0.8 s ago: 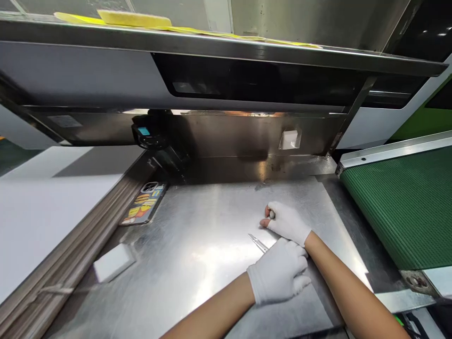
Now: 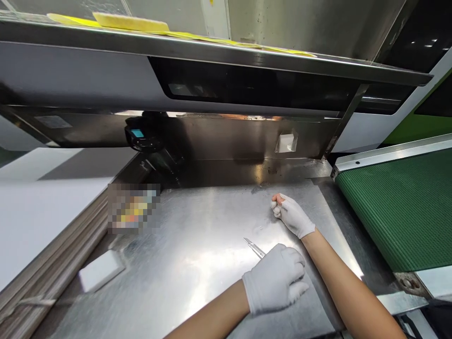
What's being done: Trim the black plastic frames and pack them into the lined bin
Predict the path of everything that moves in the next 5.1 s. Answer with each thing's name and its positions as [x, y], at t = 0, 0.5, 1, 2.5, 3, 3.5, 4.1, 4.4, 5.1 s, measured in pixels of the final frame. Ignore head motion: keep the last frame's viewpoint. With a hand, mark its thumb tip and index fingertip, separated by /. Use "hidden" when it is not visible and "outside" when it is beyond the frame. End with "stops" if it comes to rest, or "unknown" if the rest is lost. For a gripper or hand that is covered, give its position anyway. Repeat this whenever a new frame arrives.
left hand: [305, 289]/[293, 286] [305, 288]/[294, 286] [305, 287]/[294, 285] [304, 286]/[294, 285] [313, 295]/[298, 287] [316, 301]/[300, 288] [316, 299]/[297, 288] [308, 290]/[295, 286] [306, 288]/[294, 286]
right hand: [275, 196]/[274, 201] [276, 195]/[280, 204] [270, 199]/[272, 205] [270, 200]/[270, 205] [267, 208]/[272, 216] [266, 210]/[267, 215] [266, 213]/[270, 218] [264, 212]/[267, 215] [266, 212]/[263, 210]

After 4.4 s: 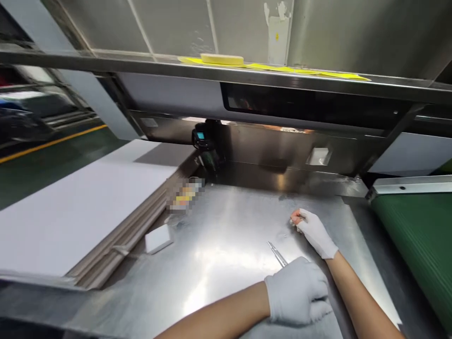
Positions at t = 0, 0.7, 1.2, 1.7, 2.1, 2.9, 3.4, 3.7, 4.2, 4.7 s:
right hand: [292, 218]/[294, 222] [294, 219]/[290, 217] [304, 213]/[301, 206] [304, 214]/[300, 207] [300, 211]/[295, 212] [299, 215]/[293, 213] [298, 214]/[292, 214] [297, 213]/[292, 215] [298, 214]/[292, 214] [296, 213]/[291, 217]

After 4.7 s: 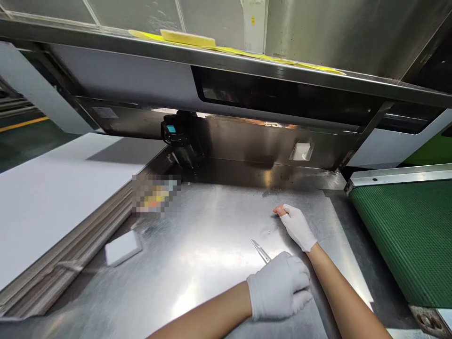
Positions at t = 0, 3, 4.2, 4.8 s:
black plastic frame: hidden [440, 228] [212, 234] [264, 254]
black plastic frame: hidden outside [308, 279] [324, 232]
left hand: [309, 300]/[298, 296] [308, 257]/[297, 264] [239, 274]/[227, 265] [280, 278]/[273, 273]
right hand: [278, 209]/[274, 214] outside [316, 308]/[307, 304] outside/[308, 298]

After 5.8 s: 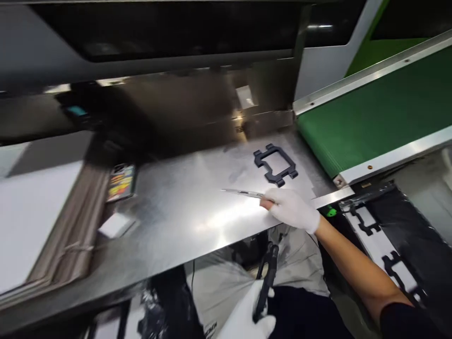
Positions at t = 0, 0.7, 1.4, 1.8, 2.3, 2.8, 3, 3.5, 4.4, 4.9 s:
black plastic frame: hidden [255, 290] [261, 290] [260, 291] [259, 290] [256, 289] [260, 285] [246, 281] [243, 305] [242, 308]
trimming knife: [253, 195] [233, 302] [255, 301] [254, 301] [252, 301] [253, 296] [257, 272] [258, 266] [257, 312] [258, 313]
right hand: [264, 201]/[264, 207] [250, 304]/[257, 310] [259, 308]/[260, 314] [260, 306]/[262, 315] [258, 308]/[256, 309] [259, 302]/[265, 308] [262, 277]/[261, 266] [255, 274]/[259, 273] [262, 316]/[270, 319] [262, 316]/[271, 322]

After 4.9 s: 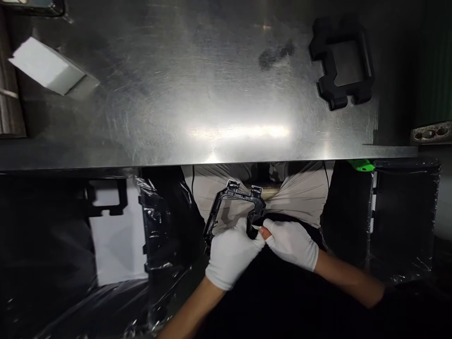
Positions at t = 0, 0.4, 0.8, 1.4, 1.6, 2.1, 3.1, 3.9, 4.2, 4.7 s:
black plastic frame: [234, 213] [234, 215] [227, 221] [188, 118] [197, 117] [204, 118] [178, 147] [165, 154] [155, 161] [130, 167]
trimming knife: [259, 228] [261, 226] [290, 213] [266, 116] [232, 149] [244, 125] [283, 126] stops
left hand: [259, 228]/[244, 229] [260, 227]/[245, 231] [228, 230]/[226, 257] [177, 88]/[185, 144] [191, 97]/[200, 147] [197, 100]/[208, 149] [109, 133]/[146, 197] [115, 165]/[170, 230] unknown
right hand: [262, 230]/[268, 234] [263, 228]/[268, 232] [288, 214]/[288, 225] [270, 125]/[266, 130] [242, 152]/[238, 144] [255, 135]/[251, 130] [259, 118]/[229, 128] [239, 138]/[229, 137] [240, 140]/[224, 138] [259, 139]/[248, 141]

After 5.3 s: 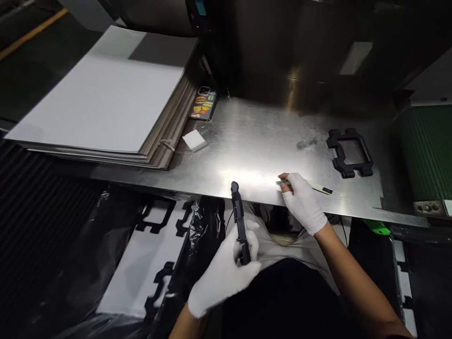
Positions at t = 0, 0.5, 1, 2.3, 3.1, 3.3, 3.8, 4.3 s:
black plastic frame: [240, 223] [224, 261] [256, 259] [269, 254] [266, 253] [266, 252] [263, 254] [259, 244]
white sponge block: [194, 140] [196, 142] [270, 237] [287, 238] [279, 244] [276, 242] [285, 228] [307, 211]
left hand: [258, 265]/[258, 232] [241, 290]/[237, 278] [250, 289]/[261, 273] [267, 280]/[276, 265] [271, 270]/[274, 260] [272, 270]/[274, 262] [267, 277]/[271, 265] [258, 275]/[266, 260]
right hand: [283, 185]/[277, 179] [191, 155]/[191, 144] [273, 249]/[264, 230] [289, 248]/[281, 229] [278, 260]/[269, 242] [276, 263]/[266, 246] [285, 241]/[277, 223] [297, 226]/[294, 210]

